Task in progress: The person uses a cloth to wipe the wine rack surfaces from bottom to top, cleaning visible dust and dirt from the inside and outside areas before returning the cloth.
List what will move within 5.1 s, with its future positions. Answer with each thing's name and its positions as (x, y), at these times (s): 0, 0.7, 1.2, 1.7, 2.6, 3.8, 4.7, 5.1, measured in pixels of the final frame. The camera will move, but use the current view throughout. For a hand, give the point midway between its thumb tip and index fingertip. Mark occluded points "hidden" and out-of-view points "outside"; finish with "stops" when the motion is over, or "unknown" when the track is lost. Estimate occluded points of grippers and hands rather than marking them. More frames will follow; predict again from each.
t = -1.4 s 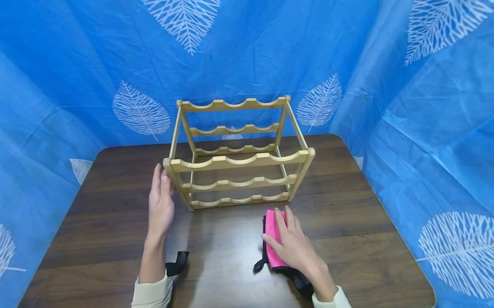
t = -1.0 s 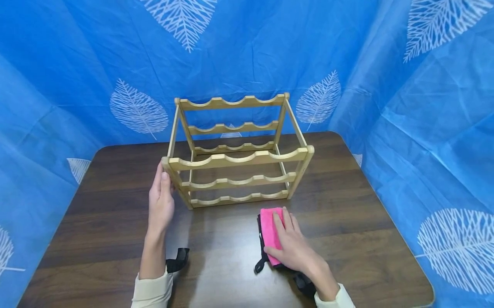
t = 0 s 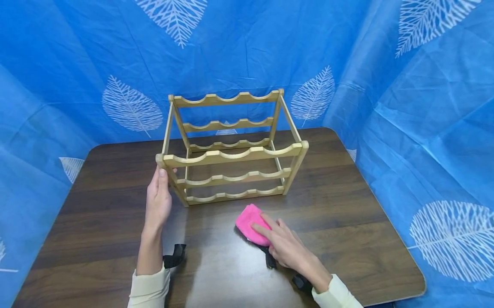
pink cloth with black trim: (255, 227) (288, 174) (295, 154) (294, 152) (286, 153) (276, 154) (256, 153) (246, 153)
left hand: (162, 162) (161, 150) (163, 149) (165, 150) (169, 153) (171, 157) stops
right hand: (265, 236) (291, 189) (287, 161) (287, 157) (279, 157) (269, 157) (252, 161) (244, 168)

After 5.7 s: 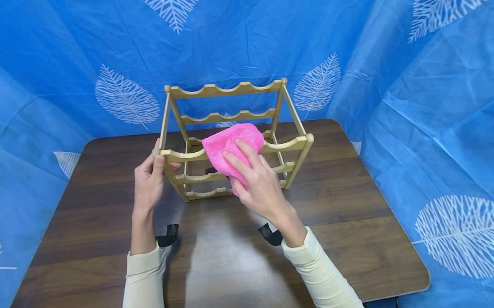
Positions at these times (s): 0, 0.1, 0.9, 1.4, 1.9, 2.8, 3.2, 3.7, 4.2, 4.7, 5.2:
pink cloth with black trim: (234, 152) (232, 153) (231, 154) (223, 153) (220, 154) (171, 161) (176, 161) (189, 166) (205, 169) (223, 171) (241, 169)
left hand: (168, 152) (169, 153) (168, 153) (167, 152) (169, 153) (171, 156) (168, 153) (168, 153) (162, 146) (159, 145) (158, 146)
right hand: (230, 166) (230, 167) (231, 162) (228, 161) (226, 164) (178, 176) (182, 176) (193, 180) (208, 180) (227, 180) (245, 179)

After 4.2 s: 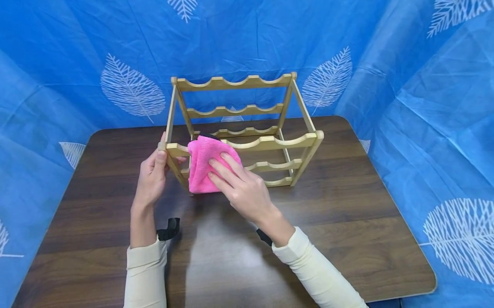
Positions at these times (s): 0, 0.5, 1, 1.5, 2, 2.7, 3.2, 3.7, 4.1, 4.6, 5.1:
pink cloth with black trim: (211, 165) (230, 167) (248, 165) (266, 164) (284, 161) (291, 159) (287, 168) (283, 170) (280, 169) (276, 168) (273, 168)
right hand: (214, 176) (234, 176) (252, 176) (269, 176) (286, 172) (291, 170) (291, 177) (288, 174) (283, 173) (278, 173) (274, 174)

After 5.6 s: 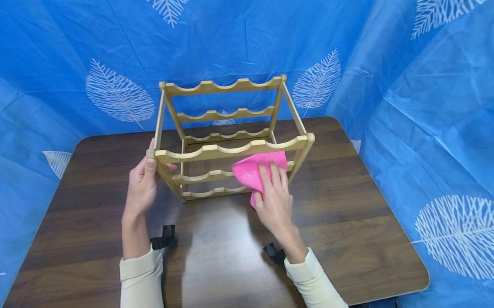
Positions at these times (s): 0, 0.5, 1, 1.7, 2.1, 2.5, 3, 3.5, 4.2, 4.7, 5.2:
pink cloth with black trim: (261, 172) (251, 173) (244, 175) (227, 180) (204, 192) (205, 188) (205, 181) (202, 178) (206, 179) (217, 179) (236, 176)
right hand: (261, 177) (250, 182) (242, 183) (225, 192) (211, 198) (207, 193) (200, 191) (199, 187) (207, 190) (219, 189) (238, 185)

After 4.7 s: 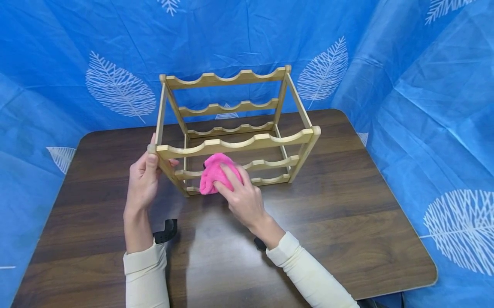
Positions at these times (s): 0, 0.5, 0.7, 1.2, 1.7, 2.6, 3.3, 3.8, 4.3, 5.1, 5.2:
pink cloth with black trim: (220, 175) (238, 171) (242, 171) (252, 169) (258, 168) (280, 167) (284, 176) (275, 190) (244, 198) (197, 191) (198, 191)
right hand: (222, 184) (242, 180) (245, 180) (253, 179) (260, 179) (282, 177) (289, 180) (279, 192) (246, 199) (196, 196) (196, 197)

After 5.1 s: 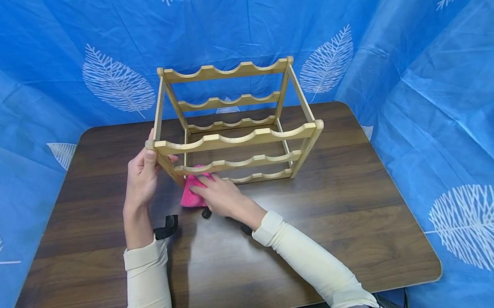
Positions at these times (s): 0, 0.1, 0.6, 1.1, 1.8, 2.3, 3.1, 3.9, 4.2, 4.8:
pink cloth with black trim: (198, 187) (199, 187) (207, 187) (214, 187) (221, 186) (237, 183) (245, 182) (268, 178) (274, 178) (271, 182)
right hand: (197, 192) (197, 194) (208, 191) (215, 190) (225, 190) (239, 189) (248, 187) (269, 181) (276, 180) (272, 183)

